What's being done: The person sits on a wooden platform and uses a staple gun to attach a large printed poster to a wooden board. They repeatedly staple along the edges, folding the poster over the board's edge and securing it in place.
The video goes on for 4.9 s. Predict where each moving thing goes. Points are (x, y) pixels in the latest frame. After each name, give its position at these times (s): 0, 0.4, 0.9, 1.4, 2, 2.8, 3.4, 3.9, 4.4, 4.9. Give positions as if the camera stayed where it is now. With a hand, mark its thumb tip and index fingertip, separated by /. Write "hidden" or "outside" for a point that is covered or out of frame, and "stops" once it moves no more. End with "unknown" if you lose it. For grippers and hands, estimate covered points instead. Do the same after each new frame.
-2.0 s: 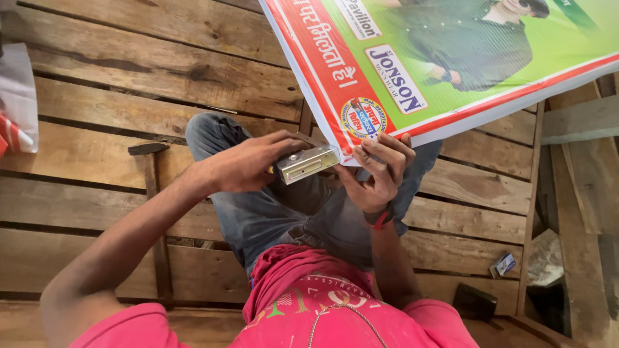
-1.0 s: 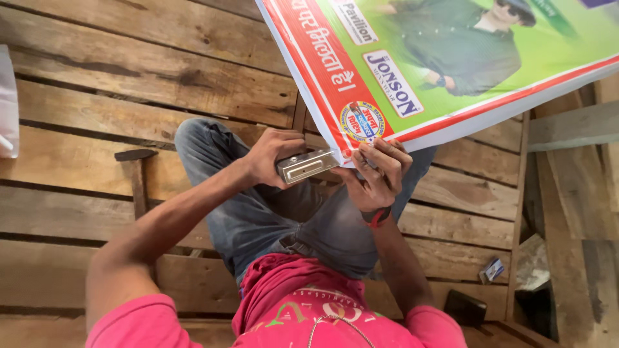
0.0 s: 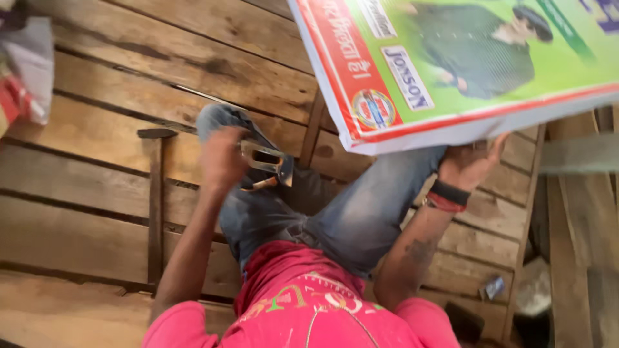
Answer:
large board wrapped in a printed poster: (455, 53) (458, 22) (466, 26) (462, 42) (455, 48) (451, 46) (421, 46) (351, 24) (421, 27) (426, 20)
wooden-handled hammer: (156, 201) (152, 203) (199, 172) (266, 191) (274, 194) (153, 195) (175, 192) stops
left hand: (243, 155)/(237, 143) (166, 157)/(144, 158) (208, 131)/(207, 131) (292, 174)/(288, 153) (298, 178)/(295, 157) (168, 158)/(147, 147) (317, 129)/(285, 81) (184, 34)/(193, 18) outside outside
right hand: (508, 133)/(492, 112) (488, 119)/(481, 100) (486, 121)/(478, 102) (485, 121)/(475, 104) (479, 123)/(470, 104) (538, 116)/(528, 89) (543, 101)/(532, 78) (477, 95)/(458, 74) (435, 101)/(415, 84) (397, 130)/(387, 119)

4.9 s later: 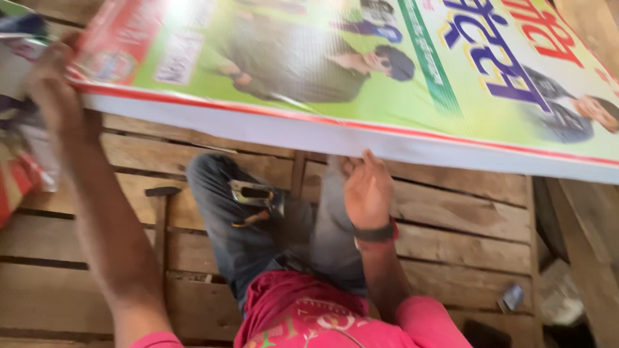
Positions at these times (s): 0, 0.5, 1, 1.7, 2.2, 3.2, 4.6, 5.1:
large board wrapped in a printed poster: (368, 58) (352, 54) (340, 63) (343, 64) (340, 65) (339, 66) (333, 68) (334, 70)
left hand: (60, 51)/(76, 37) (65, 94)/(64, 81) (163, 130)/(139, 129) (211, 142)/(211, 141) (221, 141)/(211, 135) (188, 134)/(188, 133) (162, 123)/(162, 127) (164, 123)/(171, 129)
right hand: (369, 153)/(358, 145) (341, 175)/(333, 157) (250, 159)/(253, 154) (230, 149)/(225, 124) (227, 150)/(214, 125) (220, 127)/(211, 120) (188, 131)/(179, 126) (189, 138)/(178, 129)

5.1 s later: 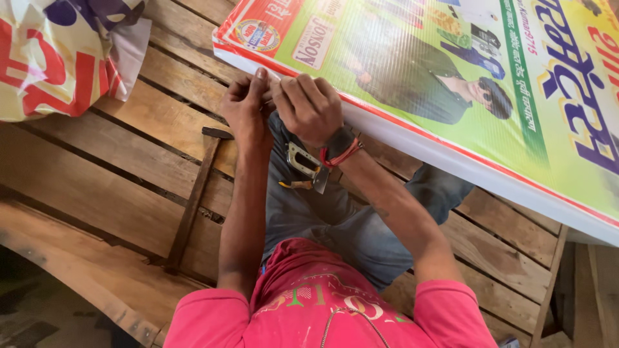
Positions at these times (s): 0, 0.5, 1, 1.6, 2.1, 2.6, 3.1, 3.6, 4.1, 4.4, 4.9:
large board wrapped in a printed poster: (453, 70) (450, 74) (454, 86) (453, 94) (457, 93) (454, 93) (455, 92) (452, 91) (448, 80) stops
left hand: (258, 72)/(260, 79) (264, 78)/(255, 79) (326, 120)/(316, 108) (337, 125)/(315, 115) (382, 139)/(394, 117) (373, 152)/(386, 140) (359, 138)/(370, 130) (356, 137)/(365, 131) (278, 97)/(268, 98) (275, 87)/(269, 90) (258, 79)/(257, 91)
right hand: (284, 92)/(279, 80) (313, 128)/(317, 121) (400, 161)/(403, 159) (395, 159)/(397, 156) (393, 149)/(395, 151) (396, 147)/(394, 147) (399, 150)/(397, 149) (391, 146)/(388, 144) (381, 133)/(379, 134) stops

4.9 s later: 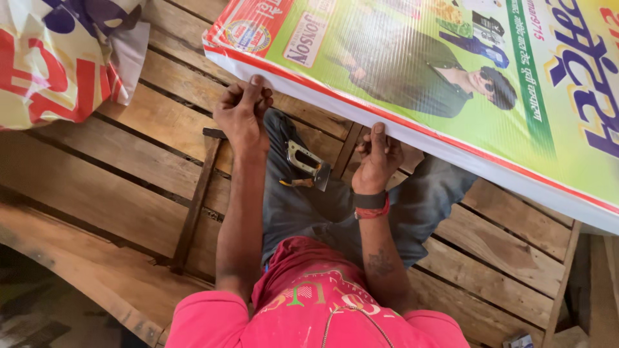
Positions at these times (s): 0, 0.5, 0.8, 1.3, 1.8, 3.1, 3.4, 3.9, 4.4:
large board wrapped in a printed poster: (450, 66) (449, 68) (451, 65) (457, 59) (461, 57) (452, 58) (450, 70) (451, 74) (453, 75)
metal staple gun: (307, 165) (307, 165) (307, 165) (307, 165) (307, 165) (307, 165) (307, 165) (295, 161) (281, 140)
left hand: (254, 77)/(254, 88) (239, 75)/(244, 82) (238, 68)/(235, 74) (245, 74)/(249, 82) (252, 76)/(249, 87) (286, 102)/(287, 109) (282, 109)/(286, 117) (332, 182)/(330, 165) (285, 155)/(280, 147)
right hand: (380, 127)/(379, 129) (379, 127)/(378, 131) (380, 127)/(378, 131) (378, 128)/(376, 137) (378, 127)/(375, 136) (296, 99)/(298, 98) (298, 103)/(302, 101) (292, 108)/(305, 94) (285, 107)/(297, 94)

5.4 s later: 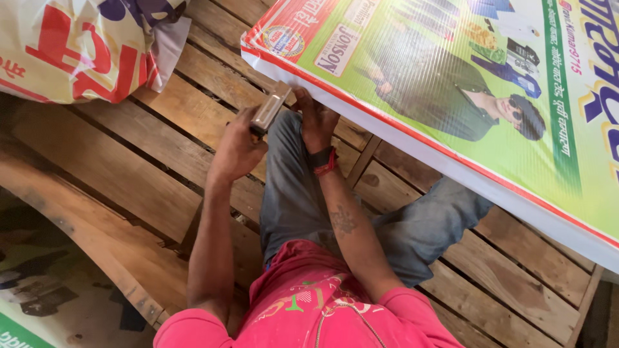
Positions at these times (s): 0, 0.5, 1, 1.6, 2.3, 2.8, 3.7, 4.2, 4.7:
large board wrapped in a printed poster: (469, 85) (466, 88) (469, 90) (461, 89) (478, 104) (477, 106) (467, 104) (462, 105) (475, 97)
metal staple gun: (271, 108) (273, 109) (280, 111) (276, 111) (285, 138) (297, 137) (364, 150) (360, 146) (353, 148)
left hand: (263, 143)/(264, 109) (273, 131)/(265, 107) (280, 130)/(272, 111) (282, 119)/(270, 117) (294, 163)/(294, 153) (302, 169)/(300, 152) (332, 181)/(342, 144) (342, 164)/(335, 148) (343, 164)/(334, 153)
right hand: (300, 91)/(305, 82) (300, 95)/(304, 92) (304, 100)/(305, 95) (298, 99)/(301, 94) (376, 136)/(366, 136) (387, 137)/(385, 145) (367, 134)/(372, 131) (361, 130)/(367, 121) (368, 122)/(370, 113)

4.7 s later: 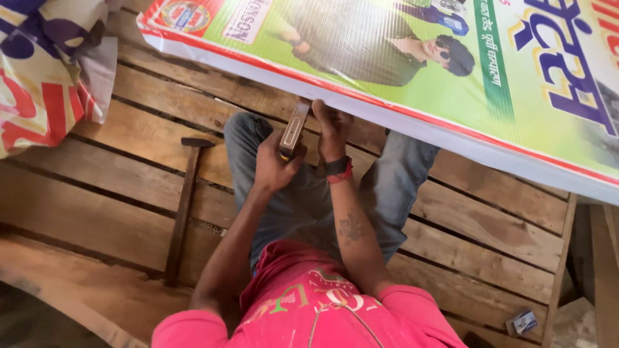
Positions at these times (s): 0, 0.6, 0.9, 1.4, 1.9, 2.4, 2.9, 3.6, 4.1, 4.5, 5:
large board wrapped in a printed poster: (411, 53) (405, 64) (408, 64) (421, 57) (383, 73) (398, 82) (398, 82) (400, 80) (392, 78) (393, 82) (391, 83)
metal staple gun: (293, 130) (280, 171) (287, 167) stops
left hand: (304, 150)/(293, 140) (278, 174)/(271, 158) (292, 100)/(289, 84) (253, 47)/(251, 35) (263, 101)/(254, 95) (363, 156)/(385, 123) (369, 148)/(393, 125) (383, 134)/(393, 122) (380, 130)/(389, 123) (368, 147)/(386, 134) (360, 150)/(381, 134)
right hand: (317, 102)/(317, 93) (416, 127)/(399, 109) (428, 129)/(402, 113) (378, 105)/(349, 100) (337, 125)/(326, 117) (412, 156)/(429, 143) (407, 145)/(420, 133) (419, 136)/(418, 131) (415, 136)/(413, 130) (407, 140)/(406, 141) (400, 150)/(403, 146)

